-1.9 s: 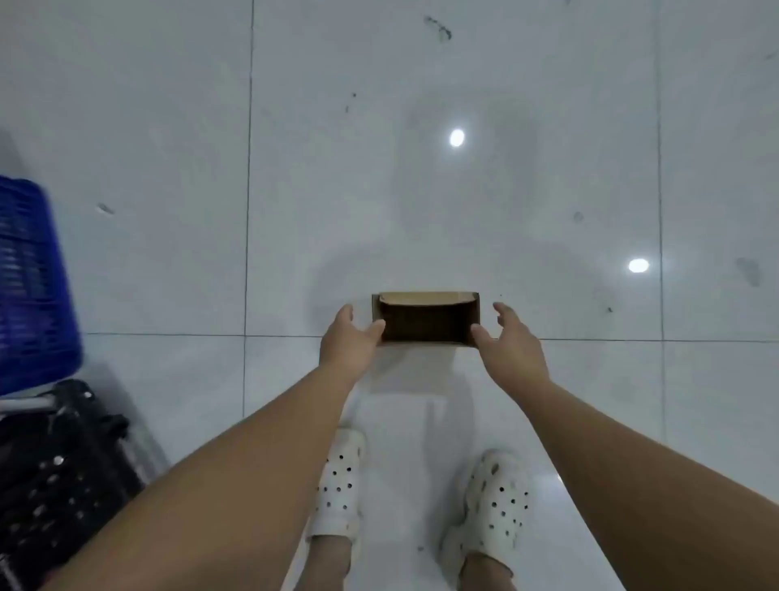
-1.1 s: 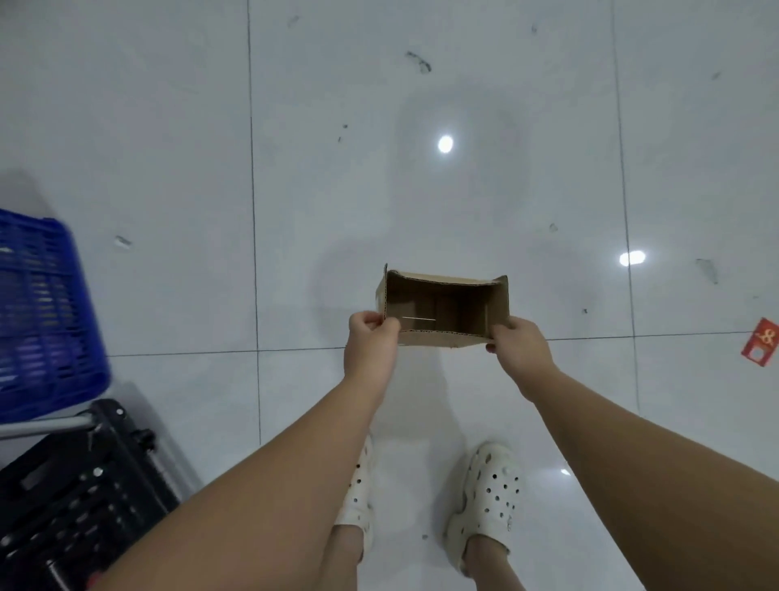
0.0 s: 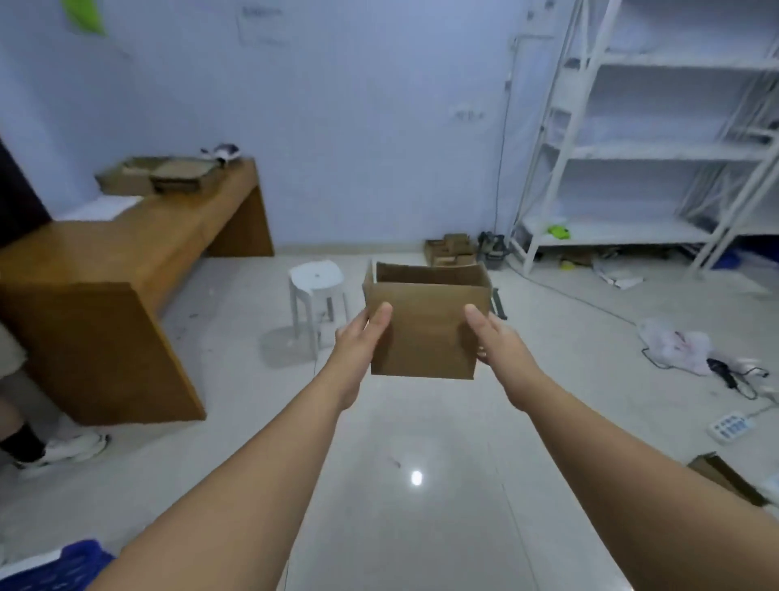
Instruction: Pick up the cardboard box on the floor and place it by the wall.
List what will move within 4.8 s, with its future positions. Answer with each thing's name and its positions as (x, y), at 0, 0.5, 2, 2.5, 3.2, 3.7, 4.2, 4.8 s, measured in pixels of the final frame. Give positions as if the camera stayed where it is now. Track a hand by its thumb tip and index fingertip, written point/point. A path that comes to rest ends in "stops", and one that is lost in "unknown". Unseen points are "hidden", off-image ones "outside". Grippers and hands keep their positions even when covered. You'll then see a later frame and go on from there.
open brown cardboard box: (426, 322) outside (478, 1) (469, 46) (431, 59) (438, 66) (446, 76) (449, 80)
left hand: (389, 295)/(391, 301) outside (431, 2)/outside (418, 23)/(439, 36) (397, 45)/(410, 55) (421, 63)/(420, 61) (427, 65)/(432, 71) (430, 70)/(436, 76)
right hand: (461, 305)/(453, 314) outside (501, 18)/outside (485, 61)/(495, 36) (444, 71)/(447, 47) (445, 75)/(446, 60) (459, 67)/(457, 72) (464, 68)/(463, 76)

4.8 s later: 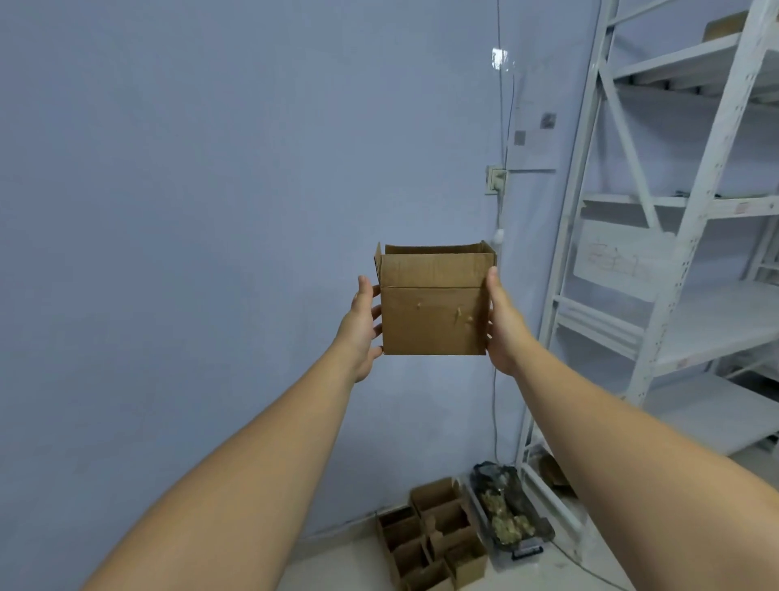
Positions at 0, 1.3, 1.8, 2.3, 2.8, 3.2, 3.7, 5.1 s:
open brown cardboard box: (435, 300) (396, 284) (420, 278) (458, 284) (471, 311) (461, 341) (458, 388) (493, 590)
left hand: (362, 275)/(384, 284) (356, 269)/(368, 279) (386, 263)/(398, 273) (421, 273)/(430, 281) (436, 304)/(444, 311) (425, 334)/(433, 341) (433, 377)/(430, 389) outside
right hand: (488, 267)/(473, 278) (422, 259)/(413, 271) (443, 253)/(436, 266) (478, 264)/(467, 274) (488, 285)/(475, 302) (478, 323)/(474, 332) (477, 379)/(477, 379) (516, 583)/(514, 587)

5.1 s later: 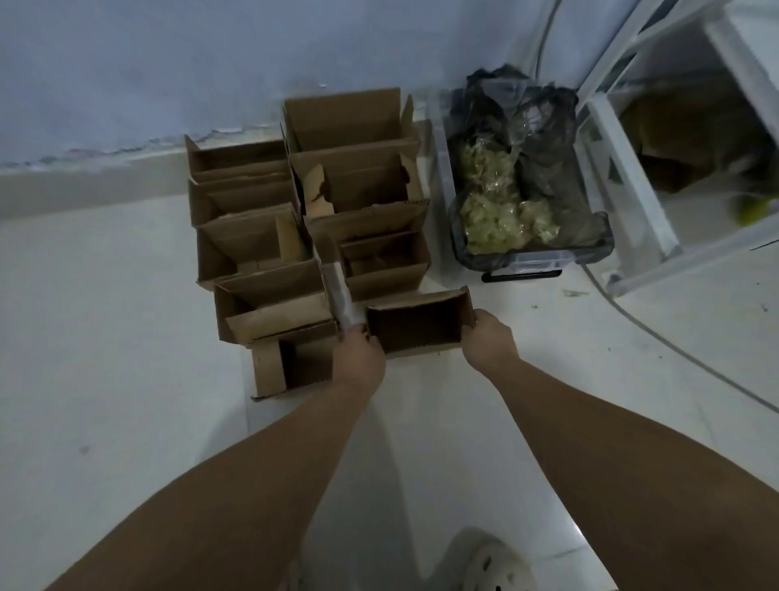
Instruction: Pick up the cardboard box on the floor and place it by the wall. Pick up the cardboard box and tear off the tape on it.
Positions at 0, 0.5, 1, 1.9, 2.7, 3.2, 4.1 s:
open brown cardboard box: (417, 324) (414, 338) (416, 349) stops
small taped cardboard box: (296, 363) (296, 363) (296, 363) (319, 366) (314, 401) (358, 397) (379, 392)
left hand: (368, 336)/(368, 328) (373, 322)/(358, 301) (362, 412)/(418, 444) (290, 428)/(298, 426) (286, 444)/(299, 444) (299, 478)/(319, 471) (326, 480)/(335, 480)
right hand: (471, 326)/(466, 328) (459, 314)/(469, 289) (387, 407)/(396, 423) (356, 421)/(346, 443) (379, 442)/(377, 430) (386, 489)/(414, 438) (383, 476)/(417, 440)

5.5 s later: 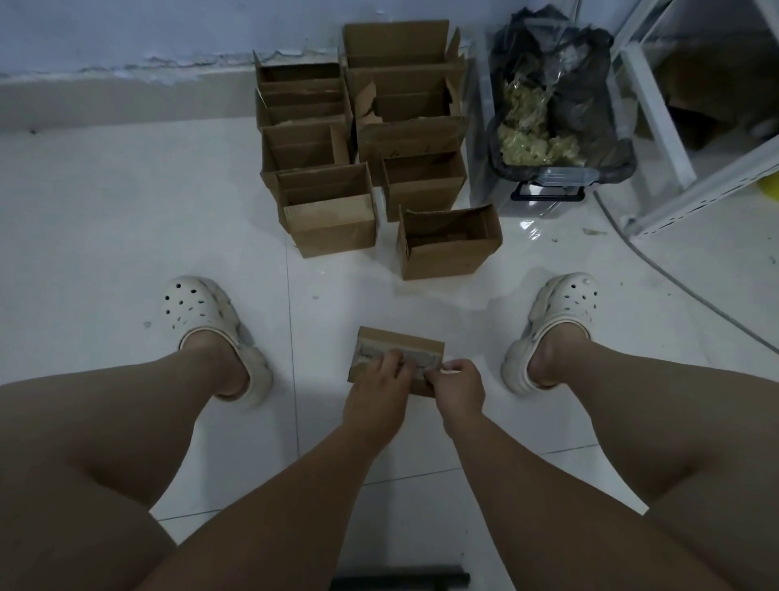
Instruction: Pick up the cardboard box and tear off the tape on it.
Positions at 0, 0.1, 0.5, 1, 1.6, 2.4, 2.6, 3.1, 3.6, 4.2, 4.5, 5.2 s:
small taped cardboard box: (397, 358) (398, 360) (397, 360) (388, 356) (392, 355) (385, 367) (381, 367) (377, 367) (390, 357) (404, 354) (399, 359) (400, 364)
strip of clear packing tape: (397, 357) (397, 357) (398, 360) (390, 353) (398, 348) (373, 358) (370, 354) (365, 358) (363, 345) (358, 346) (349, 352) (356, 362)
left hand: (397, 382)/(409, 355) (400, 385)/(414, 354) (417, 390)/(429, 353) (420, 376)/(419, 347) (402, 352)/(401, 362) (354, 367)/(371, 348) (370, 337)/(378, 349) (372, 355)/(369, 372) (373, 338)/(374, 356) (353, 344)/(347, 328) (334, 361)/(339, 342) (364, 357)/(361, 357)
right hand: (429, 367)/(441, 367) (441, 365)/(441, 366) (446, 364)/(438, 368) (426, 347)/(417, 375) (415, 366)/(412, 347) (402, 401)/(390, 347) (400, 401)/(388, 350) (395, 401)/(387, 351) (397, 398)/(400, 344) (404, 396)/(415, 341) (403, 398)/(409, 344) (400, 400)/(409, 348)

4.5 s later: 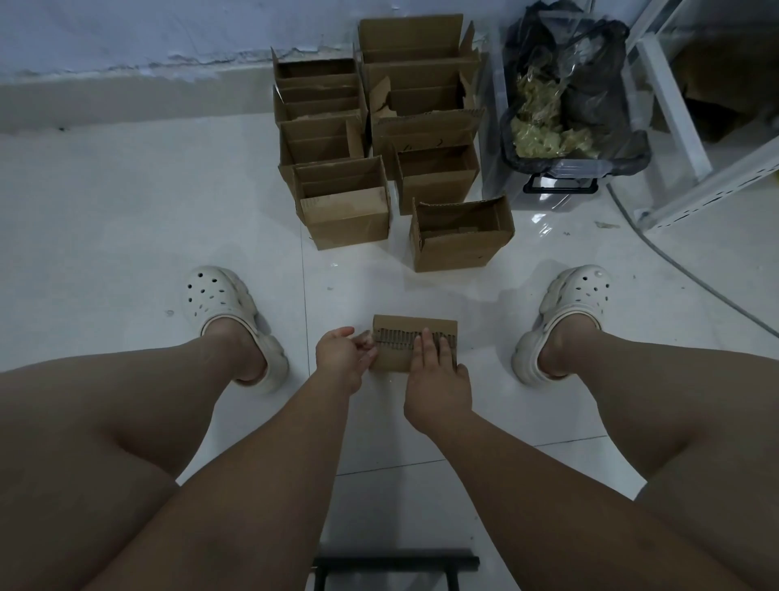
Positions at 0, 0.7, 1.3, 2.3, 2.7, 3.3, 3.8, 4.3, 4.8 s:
small taped cardboard box: (414, 344) (414, 349) (417, 342) (412, 339) (412, 330) (407, 322) stops
strip of clear packing tape: (363, 340) (369, 351) (370, 356) (362, 320) (377, 313) (421, 330) (419, 329) (407, 322) (423, 327)
left hand: (349, 349)/(353, 331) (377, 345)/(374, 346) (366, 358)/(372, 355) (354, 319)/(355, 317) (392, 315)/(391, 303) (424, 321)/(437, 340) (412, 315)/(427, 318) (408, 324)/(410, 316) (382, 322)/(402, 325)
right hand: (415, 385)/(421, 333) (413, 387)/(422, 337) (416, 384)/(425, 332) (411, 385)/(421, 332) (406, 361)/(416, 324) (420, 335)/(419, 314) (423, 322)/(415, 325) (410, 316)/(400, 320) (446, 328)/(424, 315)

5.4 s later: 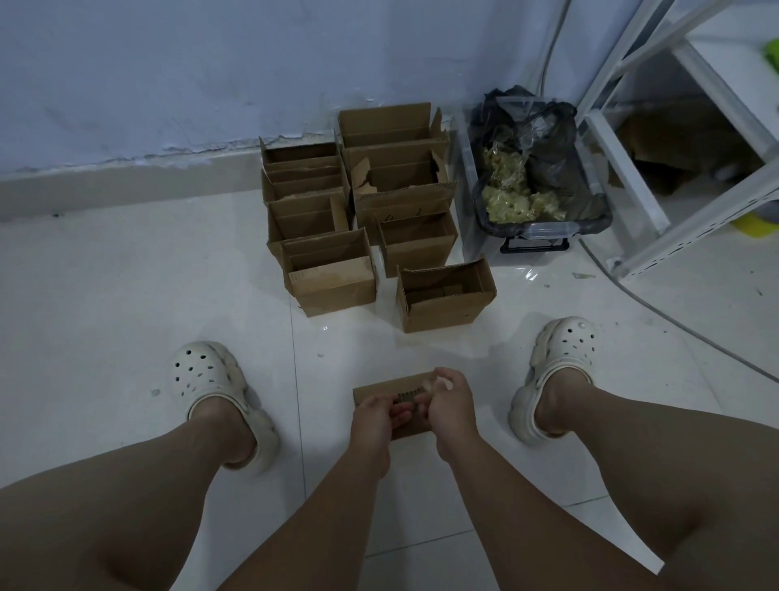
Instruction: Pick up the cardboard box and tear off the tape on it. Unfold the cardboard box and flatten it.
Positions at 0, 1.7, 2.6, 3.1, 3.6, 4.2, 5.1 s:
small taped cardboard box: (397, 403) (397, 403) (415, 333) (403, 322) (392, 335) (379, 345) (431, 380)
strip of clear packing tape: (435, 385) (415, 355) (489, 242) (526, 185) hidden hidden hidden
left hand: (387, 403)/(400, 400) (394, 397)/(408, 396) (422, 357)/(423, 355) (400, 356)/(405, 323) (392, 361)/(398, 344) (394, 348)/(391, 343) (372, 335)/(378, 330)
right hand: (443, 381)/(430, 374) (410, 347)/(409, 345) unknown

